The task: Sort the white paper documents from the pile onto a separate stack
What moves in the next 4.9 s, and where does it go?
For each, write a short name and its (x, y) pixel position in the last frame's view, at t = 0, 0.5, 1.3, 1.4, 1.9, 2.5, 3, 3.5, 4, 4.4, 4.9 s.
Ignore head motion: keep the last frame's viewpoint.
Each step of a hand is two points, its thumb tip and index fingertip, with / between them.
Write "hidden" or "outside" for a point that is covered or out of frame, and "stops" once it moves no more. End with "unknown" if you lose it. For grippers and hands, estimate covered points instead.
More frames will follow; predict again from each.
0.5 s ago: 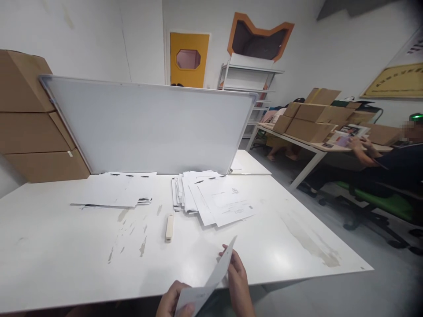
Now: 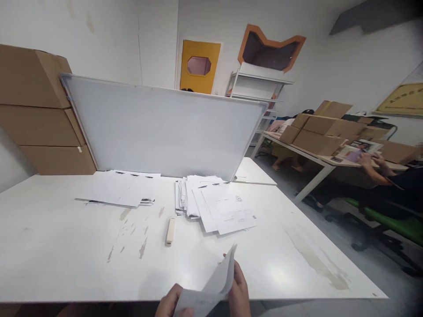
white document with letterhead and text: (210, 287) (195, 274) (176, 293) (174, 293) (182, 270) (181, 263) (182, 263) (195, 279) (183, 192) (138, 180) (114, 191)
cream stapler: (171, 232) (171, 232) (171, 232) (171, 232) (171, 232) hidden hidden (179, 231) stops
right hand: (225, 266)/(223, 257) (229, 271)/(228, 267) (204, 290)/(199, 284) (201, 292)/(196, 284) (207, 270)/(203, 265) (210, 268)/(205, 262) (211, 267)/(206, 260) (231, 273)/(221, 260) (197, 193)/(194, 184) (143, 174)/(140, 170) (138, 185)/(143, 180)

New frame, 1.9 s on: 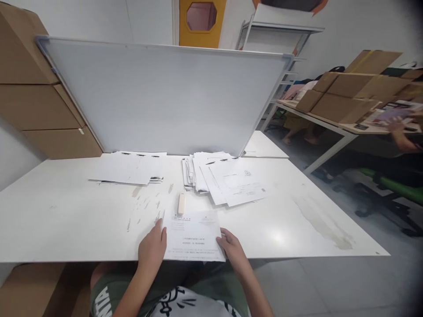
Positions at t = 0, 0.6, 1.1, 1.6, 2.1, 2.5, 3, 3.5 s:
white document with letterhead and text: (192, 236) (191, 230) (193, 230) (206, 243) (189, 168) (142, 160) (121, 172) (129, 168)
left hand: (163, 227)/(160, 220) (194, 192)/(193, 183) (195, 192)/(194, 183) (191, 191)/(194, 186) (181, 199)/(179, 191) (179, 202)/(177, 192) (177, 201)/(180, 195) (176, 195)/(173, 186)
right hand: (216, 236)/(212, 232) (219, 234)/(214, 229) (219, 234)/(214, 228) (239, 238)/(229, 227) (205, 168)/(201, 159) (146, 153)/(143, 149) (143, 165)/(148, 159) (208, 185)/(217, 172)

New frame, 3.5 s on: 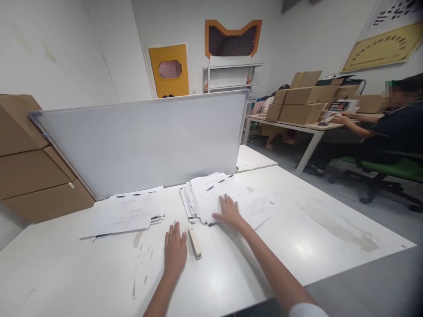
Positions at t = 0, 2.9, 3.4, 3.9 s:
white document with round seal and QR code: (246, 202) (247, 276) (247, 276) (236, 293)

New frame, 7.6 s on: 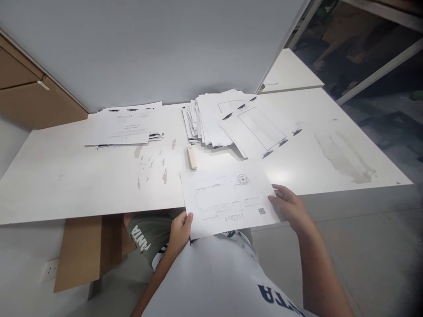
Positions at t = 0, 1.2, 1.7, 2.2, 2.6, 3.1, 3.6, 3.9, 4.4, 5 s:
white document with round seal and QR code: (229, 198) (241, 193) (183, 156) (76, 85) (106, 128) (108, 125) stops
white document with rectangular border: (260, 128) (260, 128) (260, 128) (260, 128) (260, 128) (260, 128) (268, 127) (269, 130) (274, 130) (255, 121)
left hand: (192, 212)/(185, 223) (209, 148)/(200, 137) (189, 143)/(191, 136) unknown

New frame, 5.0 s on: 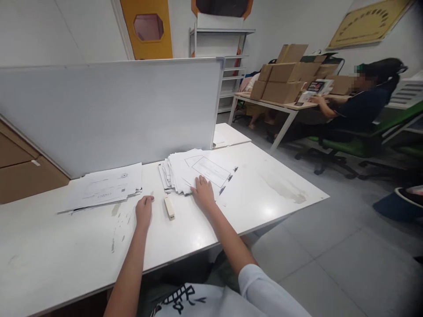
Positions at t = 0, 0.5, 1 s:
white document with rectangular border: (211, 171) (206, 173) (155, 171)
left hand: (149, 198)/(154, 198) (166, 206)/(167, 205) (173, 210)/(170, 195)
right hand: (193, 187)/(196, 177) (198, 189)/(194, 181) (171, 210)/(166, 194)

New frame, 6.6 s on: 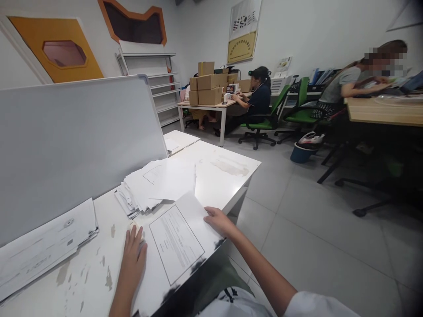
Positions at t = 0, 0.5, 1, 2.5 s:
white document with rectangular border: (176, 241) (176, 238) (178, 240) (66, 246)
cream stapler: (136, 231) (135, 230) (136, 233) (144, 258)
left hand: (144, 243)/(142, 228) (144, 244)/(142, 230) (147, 250)/(144, 233) (142, 259)/(133, 248)
right hand: (206, 220)/(197, 214) (204, 214)/(196, 210) (203, 214)/(196, 211) (89, 228)/(95, 217)

